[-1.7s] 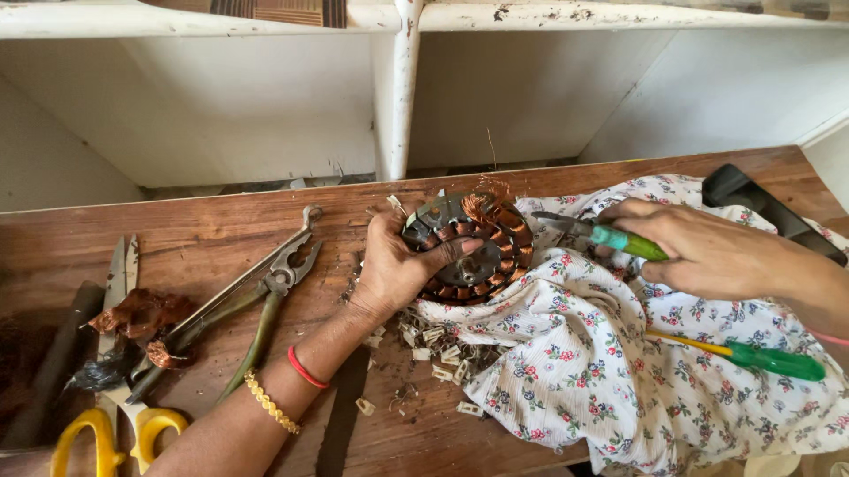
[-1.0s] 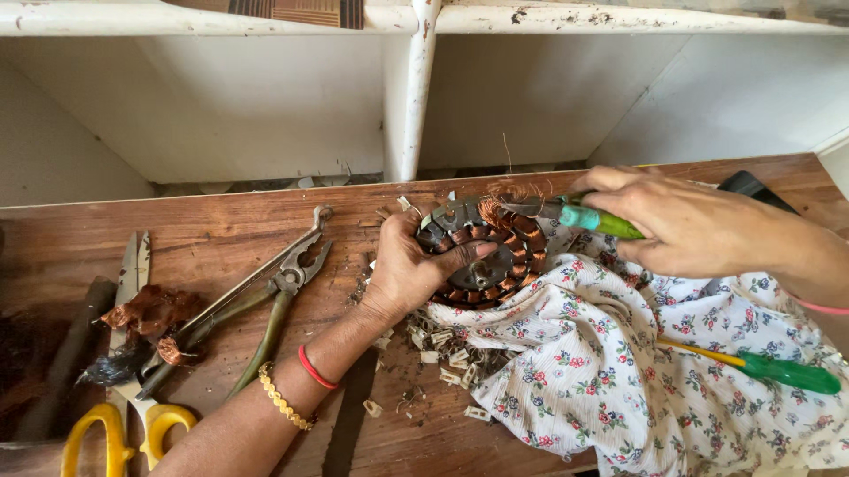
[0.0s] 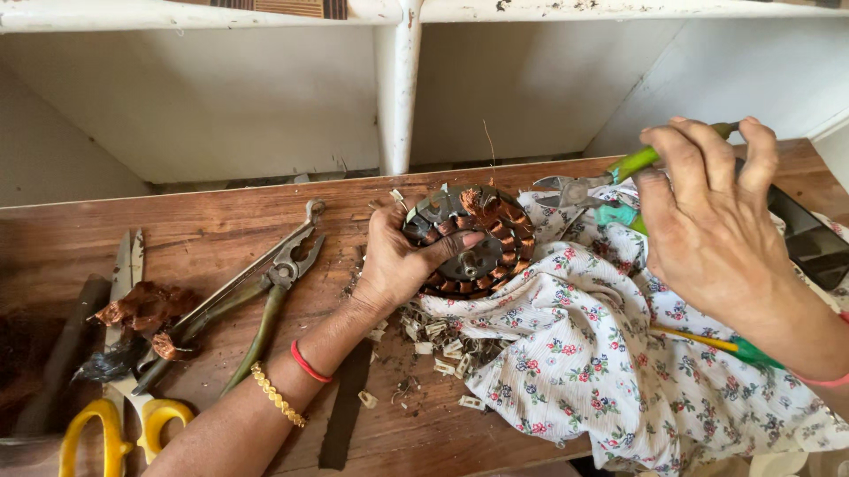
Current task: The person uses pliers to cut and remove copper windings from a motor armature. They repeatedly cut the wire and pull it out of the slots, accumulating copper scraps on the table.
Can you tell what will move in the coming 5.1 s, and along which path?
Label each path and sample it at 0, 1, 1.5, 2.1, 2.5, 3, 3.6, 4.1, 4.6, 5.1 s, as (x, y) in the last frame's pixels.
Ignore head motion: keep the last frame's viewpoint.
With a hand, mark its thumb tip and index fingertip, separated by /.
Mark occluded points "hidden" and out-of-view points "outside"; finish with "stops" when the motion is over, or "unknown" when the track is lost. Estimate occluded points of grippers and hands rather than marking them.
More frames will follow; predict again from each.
bright green-handled cutting pliers: (613, 195) (566, 170) (573, 183) (577, 189) (576, 184) (567, 177) (576, 179) (584, 168) (578, 185) (573, 176)
tuft of copper winding wire: (474, 200) (474, 200) (486, 190) (488, 197) (486, 198) (496, 199) (502, 188) (509, 171) (505, 179) (505, 182)
left hand: (473, 239)/(463, 216) (481, 242)/(468, 221) (475, 241)/(459, 209) (478, 243)/(459, 223) (479, 240)/(463, 220) (483, 242)/(465, 229) (478, 239)/(454, 224) (480, 243)/(452, 232) (473, 241)/(457, 221) (476, 245)/(451, 229)
right hand: (655, 208)/(651, 186) (616, 151)/(630, 127) (630, 177)/(602, 146) (616, 178)/(608, 174) (614, 174)/(612, 156) (619, 183)/(612, 142) (627, 168)/(591, 116) (640, 188)/(580, 172) (651, 198)/(607, 180) (625, 173)/(607, 153)

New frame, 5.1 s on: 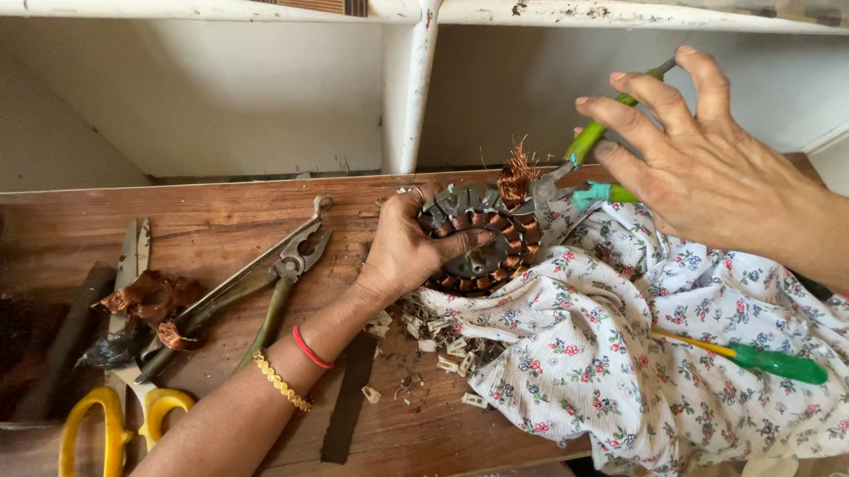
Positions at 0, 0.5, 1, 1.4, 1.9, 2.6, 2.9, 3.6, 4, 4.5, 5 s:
round motor armature with copper coils: (478, 240) (478, 241) (480, 238) (475, 274) (474, 274) (459, 248) (501, 239) (509, 248) (475, 225) (476, 220) (465, 221)
bright green-handled cutting pliers: (581, 176) (572, 177) (525, 163) (327, 250) (196, 253) (507, 169) (504, 172) (526, 168) (532, 156) (518, 181) (531, 205)
tuft of copper winding wire: (516, 178) (516, 177) (456, 142) (275, 257) (192, 340) stops
left hand: (484, 240)/(460, 224) (485, 240)/(456, 229) (483, 238)/(463, 219) (468, 224)/(459, 197) (462, 240)/(451, 215) (461, 242)/(446, 220) (478, 256)/(473, 231) (477, 259)/(487, 249) (474, 215)/(455, 197) (475, 216)/(458, 171) (459, 209)/(452, 175)
right hand: (632, 174)/(615, 154) (624, 172)/(612, 146) (613, 176)/(578, 160) (392, 228)/(383, 205) (290, 210)/(274, 199) (534, 206)/(532, 185) (536, 218)/(528, 187) (537, 215)/(544, 187) (543, 209)/(549, 172) (536, 235)/(543, 193) (548, 238)/(548, 207)

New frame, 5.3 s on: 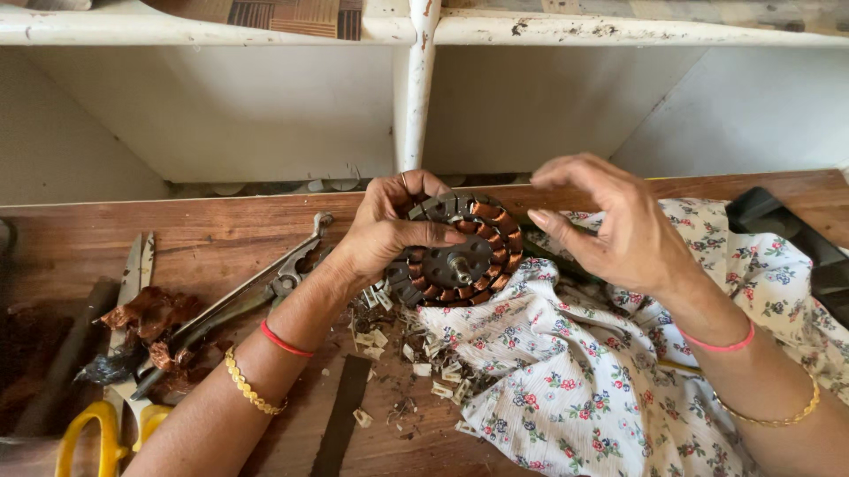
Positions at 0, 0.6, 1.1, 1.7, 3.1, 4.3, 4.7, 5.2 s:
left hand: (451, 240)/(447, 207) (456, 240)/(454, 206) (454, 238)/(456, 196) (450, 237)/(443, 203) (447, 236)/(452, 215) (439, 237)/(437, 224) (439, 235)/(435, 224) (434, 231)/(428, 217)
right hand: (533, 219)/(539, 186) (480, 216)/(481, 200) (478, 216)/(490, 194) (481, 208)/(483, 192) (492, 217)/(484, 201) (496, 227)/(478, 219) (494, 261)/(489, 234) (483, 261)/(513, 235)

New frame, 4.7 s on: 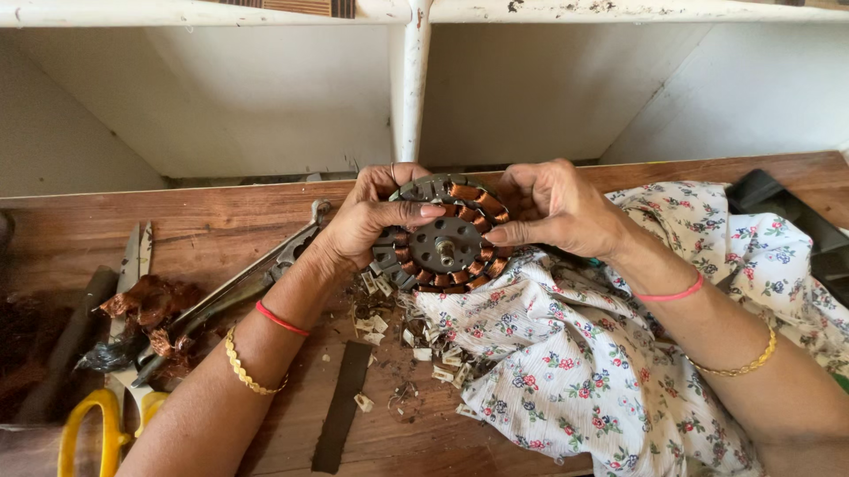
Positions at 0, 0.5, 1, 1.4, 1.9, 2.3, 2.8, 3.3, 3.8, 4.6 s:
round motor armature with copper coils: (444, 235) (442, 234) (446, 235) (444, 231) (458, 238) (463, 236) (448, 183) (442, 150) (470, 194) (497, 211)
left hand: (438, 215)/(434, 203) (432, 211)/(427, 197) (436, 213)/(430, 198) (430, 207)/(427, 191) (449, 236)/(449, 214) (483, 236)/(459, 197) (438, 162)/(400, 160) (418, 130)/(392, 126) (457, 188)/(419, 182) (483, 228)/(465, 199)
right hand: (493, 241)/(488, 214) (482, 241)/(512, 215) (503, 208)/(514, 220) (500, 196)/(510, 213) (494, 279)/(508, 253) (512, 290)/(506, 258) (533, 305)/(516, 274) (472, 270)/(468, 252) (507, 242)/(493, 208) (523, 249)/(499, 202)

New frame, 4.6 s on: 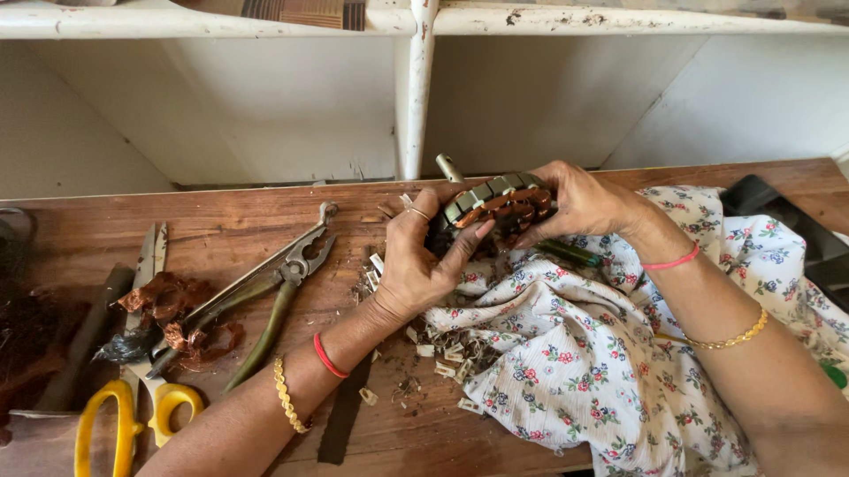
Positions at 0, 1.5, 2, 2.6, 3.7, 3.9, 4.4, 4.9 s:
round motor armature with copper coils: (496, 212) (488, 214) (489, 216) (488, 215) (469, 228) stops
left hand: (482, 228)/(465, 200) (480, 235)/(451, 198) (482, 234)/(453, 199) (480, 234)/(454, 196) (483, 246)/(453, 208) stops
right hand: (522, 250)/(499, 205) (498, 241)/(482, 206) (498, 241)/(482, 206) (498, 239)/(483, 206) (489, 225)/(485, 208) stops

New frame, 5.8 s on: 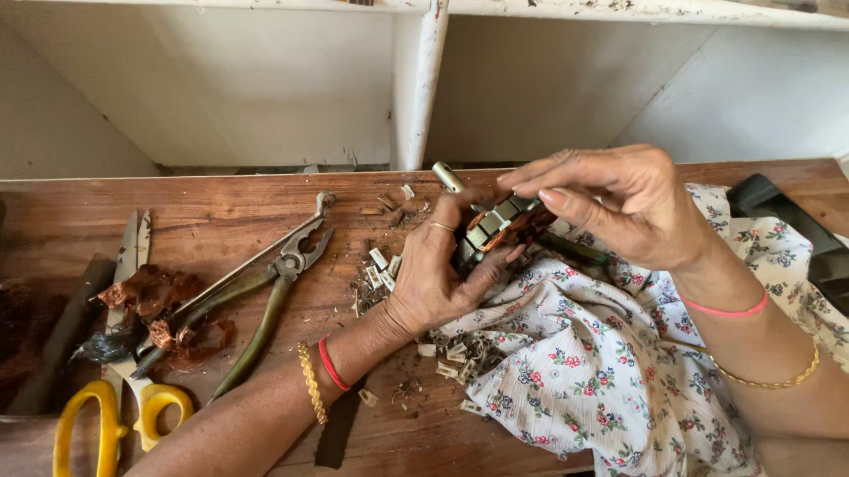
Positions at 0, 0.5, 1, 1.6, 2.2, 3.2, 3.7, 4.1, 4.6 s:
round motor armature with copper coils: (501, 229) (499, 211) (507, 220) (507, 223) (508, 221) (527, 230) (524, 227) (493, 205) (516, 197)
bright green-handled cutting pliers: (568, 246) (557, 236) (552, 240) (658, 159) (605, 286) (649, 276) (632, 284) (638, 300) (478, 253)
small white slot insulator piece: hidden hidden hidden hidden (517, 252) (531, 246) (527, 239) (530, 229) (305, 297)
left hand: (509, 255)/(478, 194) (502, 249)/(470, 193) (505, 253)/(481, 200) (503, 255)/(483, 210) (503, 255)/(481, 211) (513, 273)/(498, 219) (511, 269)/(492, 218) (489, 233)/(455, 195) (497, 255)/(487, 214)
right hand: (548, 199)/(529, 189) (581, 254)/(569, 210) (574, 239)/(560, 219) (676, 231)/(702, 220) (664, 360)/(624, 330) (726, 348)/(698, 322) (730, 375)/(713, 340) (718, 396)/(695, 359) (541, 313)/(511, 265)

